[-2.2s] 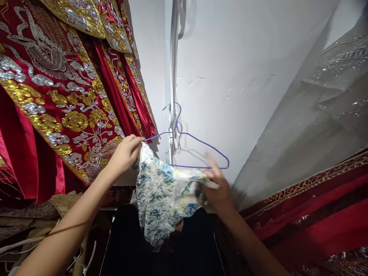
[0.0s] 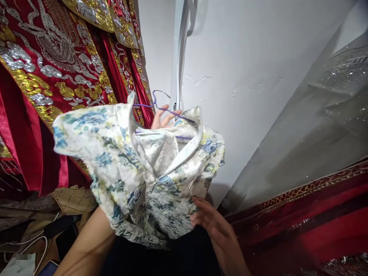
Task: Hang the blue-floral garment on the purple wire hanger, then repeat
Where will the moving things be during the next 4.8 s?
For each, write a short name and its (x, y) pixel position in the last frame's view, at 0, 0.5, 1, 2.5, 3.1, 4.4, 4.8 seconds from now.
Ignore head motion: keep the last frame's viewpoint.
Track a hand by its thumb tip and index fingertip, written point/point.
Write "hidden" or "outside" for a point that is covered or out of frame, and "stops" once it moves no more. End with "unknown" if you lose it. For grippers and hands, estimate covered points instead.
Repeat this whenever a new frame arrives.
blue-floral garment: (148, 175) (161, 190) (161, 180) (165, 183) (169, 179) (175, 185) (176, 199)
right hand: (214, 226)/(198, 203) (192, 221)/(183, 209) (175, 202)/(169, 209) (166, 209)/(170, 223) (185, 143)/(183, 154) (168, 207)/(169, 223) unknown

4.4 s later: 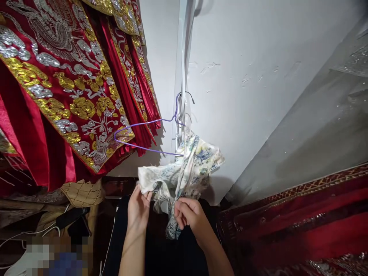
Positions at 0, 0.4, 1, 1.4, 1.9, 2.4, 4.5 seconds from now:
blue-floral garment: (181, 180) (183, 194) (183, 214) (172, 193) (170, 189) (174, 185) (182, 174)
purple wire hanger: (170, 135) (170, 135) (170, 135) (170, 135) (189, 140) (185, 136) (181, 137)
left hand: (141, 183)/(142, 178) (173, 199)/(175, 206) (167, 203)/(162, 217) (151, 199)/(146, 210) (145, 160)/(144, 166) (149, 146)/(151, 140) (147, 141)/(152, 137)

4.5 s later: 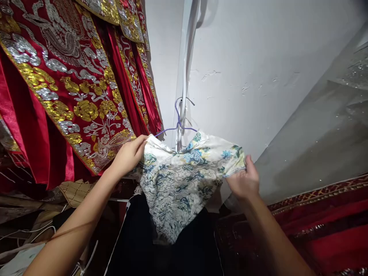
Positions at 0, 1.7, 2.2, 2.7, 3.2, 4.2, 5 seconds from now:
blue-floral garment: (179, 178) (174, 173) (174, 186) (173, 183) (177, 176) (176, 173) (176, 206)
purple wire hanger: (179, 141) (194, 133) (183, 144) stops
left hand: (146, 144)/(152, 139) (152, 181)/(158, 176) (156, 208)/(153, 195) (162, 215)/(159, 203) (177, 213)/(178, 220) (157, 133)/(160, 133) (164, 192)/(167, 195)
right hand: (240, 153)/(224, 148) (207, 153)/(215, 128) (204, 186)/(204, 179) (179, 208)/(178, 224) (177, 209)/(178, 225) (183, 166)/(183, 176) (196, 197)/(181, 204)

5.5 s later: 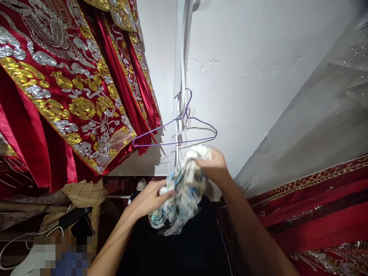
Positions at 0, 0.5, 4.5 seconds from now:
blue-floral garment: (181, 190) (181, 183) (169, 178)
left hand: (173, 189)/(172, 195) (146, 173)/(140, 173) (129, 173)/(142, 166)
right hand: (191, 160)/(190, 151) (205, 158)/(206, 157) unknown

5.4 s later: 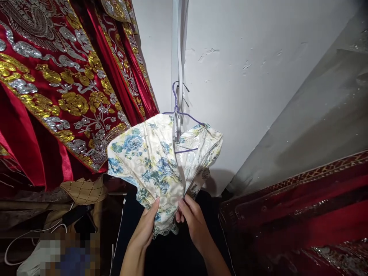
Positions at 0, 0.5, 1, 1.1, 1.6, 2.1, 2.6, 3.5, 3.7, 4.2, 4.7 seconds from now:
blue-floral garment: (166, 167) (165, 166) (175, 164) (174, 163) (172, 163) (175, 164) (175, 161) (180, 209) (177, 211) (170, 200) (167, 186)
left hand: (159, 197)/(162, 194) (147, 197)/(134, 192) (178, 205)/(177, 201) (179, 204)/(179, 200) (174, 196)/(175, 201) (175, 135)/(175, 138) (111, 155)/(112, 161) (186, 210)/(188, 219) (173, 207)/(175, 198) (158, 190)/(151, 202) (137, 173)/(141, 171)
right hand: (179, 200)/(177, 212) (178, 198)/(177, 213) (176, 203)/(171, 215) (178, 198)/(172, 210) (184, 130)/(176, 136) (174, 142)/(171, 150) (174, 192)/(171, 203) unknown

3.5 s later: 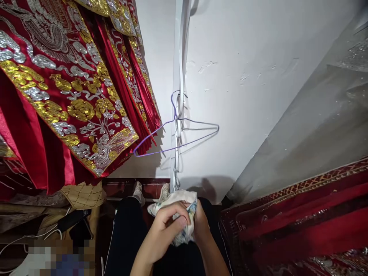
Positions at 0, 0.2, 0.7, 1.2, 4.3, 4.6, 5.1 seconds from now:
blue-floral garment: (179, 215) (177, 217) (170, 206) (167, 191) (172, 164) (176, 179) (175, 181)
purple wire hanger: (175, 133) (175, 133) (175, 133) (175, 133) (184, 129) (183, 139) (183, 139)
left hand: (186, 216)/(188, 226) (172, 213)/(175, 204) (158, 196)/(151, 207) (137, 178)/(141, 176) (153, 169)/(153, 164) (156, 188)/(160, 187) (163, 201)/(169, 199)

